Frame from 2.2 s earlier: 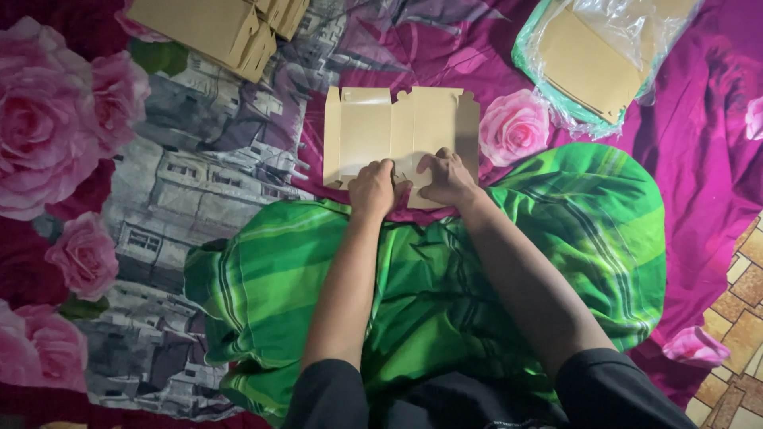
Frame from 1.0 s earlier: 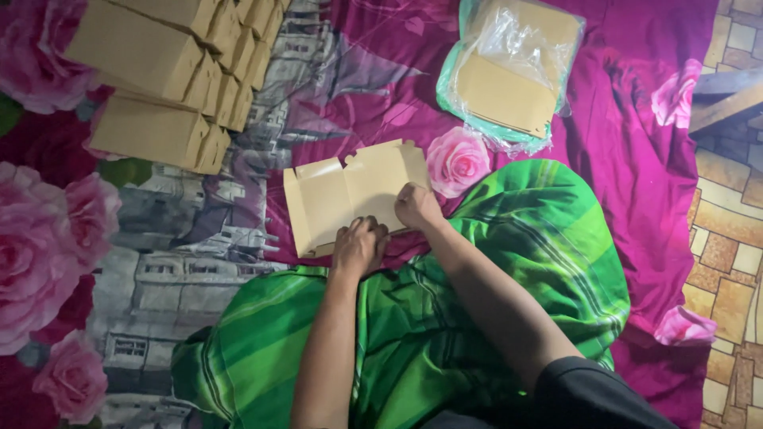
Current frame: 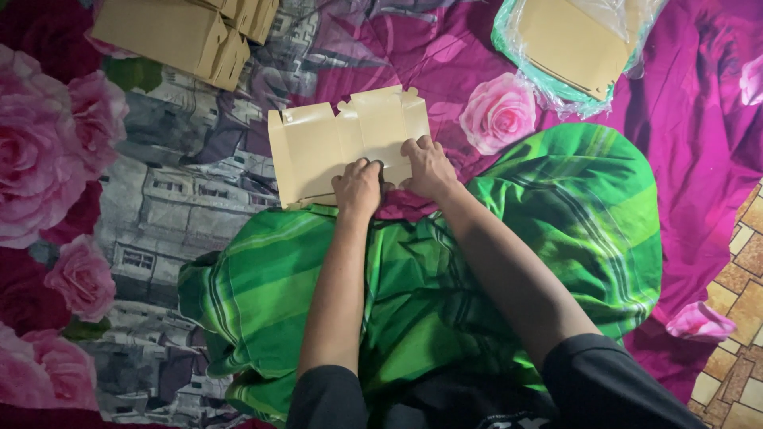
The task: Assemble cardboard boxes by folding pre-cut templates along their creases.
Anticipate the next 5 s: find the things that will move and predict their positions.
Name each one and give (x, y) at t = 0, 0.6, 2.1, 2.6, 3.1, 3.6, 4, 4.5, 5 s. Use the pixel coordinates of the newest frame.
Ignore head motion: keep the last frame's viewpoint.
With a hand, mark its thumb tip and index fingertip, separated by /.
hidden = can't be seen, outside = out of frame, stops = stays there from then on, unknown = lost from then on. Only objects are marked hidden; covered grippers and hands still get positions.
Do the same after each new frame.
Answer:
brown cardboard box template: (351, 148) (352, 148) (320, 153) (319, 150) (319, 150) (340, 145) (383, 78) (384, 83) (386, 76)
left hand: (375, 176)/(380, 173) (396, 183)/(405, 178) (377, 177)/(376, 169) (392, 177)/(397, 168) (398, 181)/(404, 175) (414, 198)/(418, 203) (367, 167)/(372, 167) (356, 160)/(337, 151) (370, 154)/(359, 157)
right hand: (406, 185)/(405, 152) (429, 148)/(419, 132) (402, 179)/(403, 162) (410, 177)/(404, 151) (414, 140)/(415, 129) (411, 122)/(434, 109) (431, 139)/(439, 129) (443, 129)/(451, 109) (362, 136)/(360, 133)

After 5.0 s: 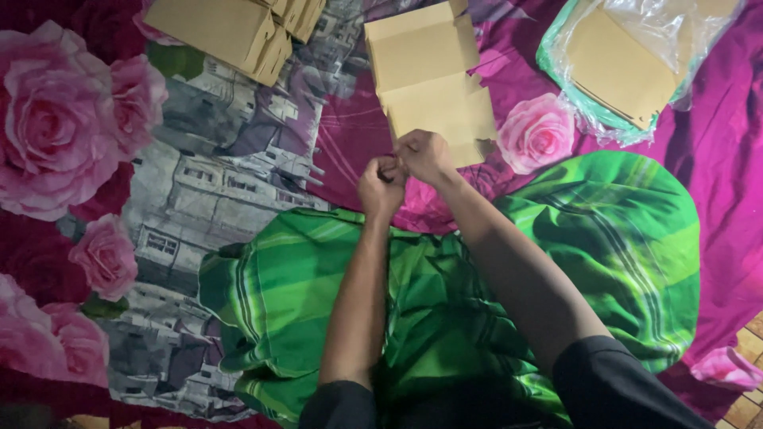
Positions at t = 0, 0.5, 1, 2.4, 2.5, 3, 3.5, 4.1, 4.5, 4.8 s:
brown cardboard box template: (429, 86) (428, 88) (428, 84) (425, 97) (426, 96) (432, 95) (448, 89) (437, 93) (425, 100) (420, 106)
left hand: (404, 163)/(393, 164) (414, 174)/(403, 152) (407, 171)/(406, 161) (403, 175)/(393, 180) (403, 176)/(393, 181) (401, 170)/(394, 171) (400, 173)/(395, 171) (403, 169)/(387, 156) (400, 157)/(395, 155) (391, 176)/(370, 150)
right hand: (397, 143)/(395, 140) (413, 157)/(410, 142) (417, 149)/(422, 146) (413, 172)/(420, 168) (414, 173)/(421, 169) (412, 176)/(418, 167) (414, 178)/(418, 170) (406, 184)/(411, 174) (408, 185)/(407, 174) (424, 178)/(412, 153)

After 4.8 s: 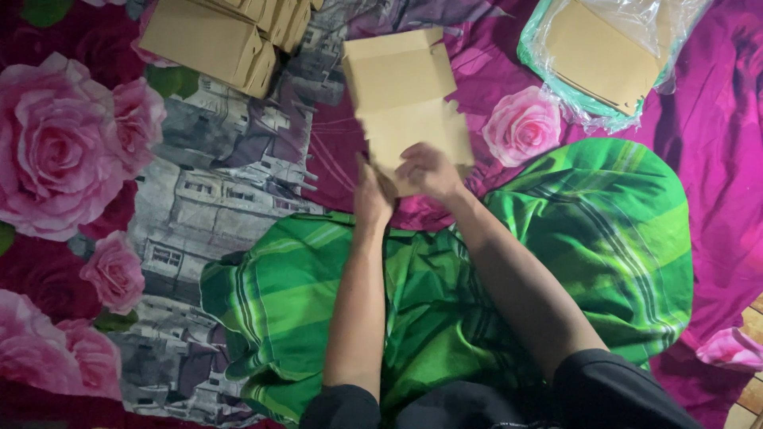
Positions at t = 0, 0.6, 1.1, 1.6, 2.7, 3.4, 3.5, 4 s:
brown cardboard box template: (405, 107) (388, 113) (373, 115) (373, 118) (366, 117) (359, 108) stops
left hand: (382, 176)/(360, 153) (355, 170)/(331, 153) (397, 169)/(387, 169) (404, 196)/(407, 195) (384, 173)/(381, 169) (392, 171)/(390, 160) (389, 170)/(389, 169) (393, 173)/(392, 172)
right hand: (414, 177)/(401, 153) (434, 144)/(440, 153) (418, 163)/(424, 163) (413, 153)/(423, 151) (400, 194)/(392, 172) (401, 170)/(405, 166) stops

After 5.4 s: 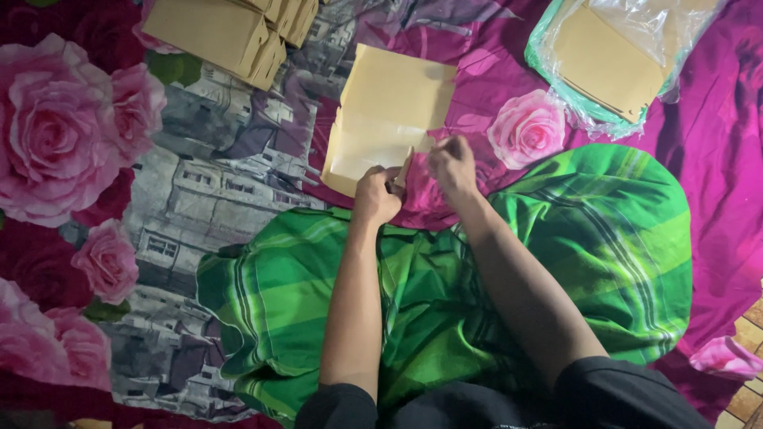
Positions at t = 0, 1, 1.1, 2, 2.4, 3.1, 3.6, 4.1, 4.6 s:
brown cardboard box template: (387, 122) (387, 124) (401, 124) (451, 347) outside outside outside (422, 413) (464, 378)
left hand: (397, 187)/(403, 175) (396, 177)/(397, 173) (402, 185)/(405, 182) (406, 363)/(417, 349) outside outside outside outside outside
right hand: (435, 155)/(437, 144) (437, 147)/(439, 126) (461, 176)/(454, 119) outside/(500, 329) outside/(508, 383) outside outside outside/(474, 423) outside/(473, 426)

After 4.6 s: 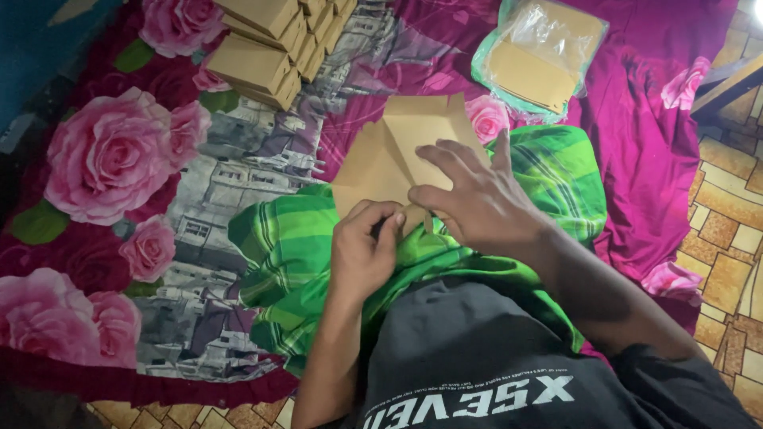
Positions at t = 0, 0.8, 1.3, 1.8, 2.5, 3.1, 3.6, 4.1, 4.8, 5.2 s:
brown cardboard box template: (405, 157) (430, 157) (411, 166) (389, 151) (384, 158) (383, 155) (387, 154) (386, 155) (382, 158) (473, 189)
left hand: (399, 215)/(404, 216) (418, 216)/(420, 205) (405, 200)/(408, 202) (408, 196)/(411, 193) (412, 195)/(411, 195) (410, 194)/(407, 193) (412, 193)/(408, 190) (413, 194)/(406, 192) (417, 207)/(405, 206) (434, 221)/(431, 222)
right hand: (430, 203)/(418, 202) (433, 216)/(437, 214) (426, 194)/(430, 193) (426, 191)/(433, 187) (427, 187)/(438, 187) (425, 188)/(439, 187) (426, 193)/(439, 194) (427, 204)/(441, 198) (437, 205)/(437, 177) (516, 156)/(468, 150)

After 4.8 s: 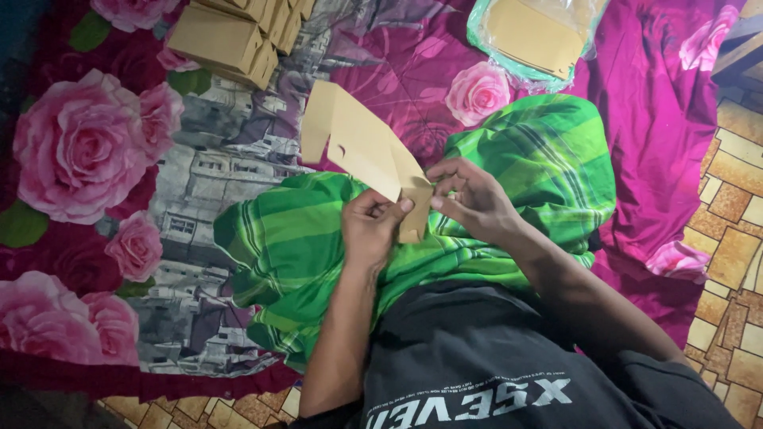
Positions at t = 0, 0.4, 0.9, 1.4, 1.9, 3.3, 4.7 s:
brown cardboard box template: (370, 153) (471, 188) (428, 178) (407, 173) (403, 177) (411, 133) (401, 96)
left hand: (410, 203)/(397, 203) (429, 226)/(425, 226) (386, 196)/(390, 197) (392, 155)/(392, 143) (400, 162)/(399, 167) (409, 177)/(411, 187) (419, 180)/(420, 186)
right hand: (432, 205)/(432, 172) (519, 150)/(466, 140) (486, 190)/(465, 128) (454, 208)/(416, 197) (455, 212)/(444, 143) (441, 179)/(463, 178) (556, 132)/(493, 113)

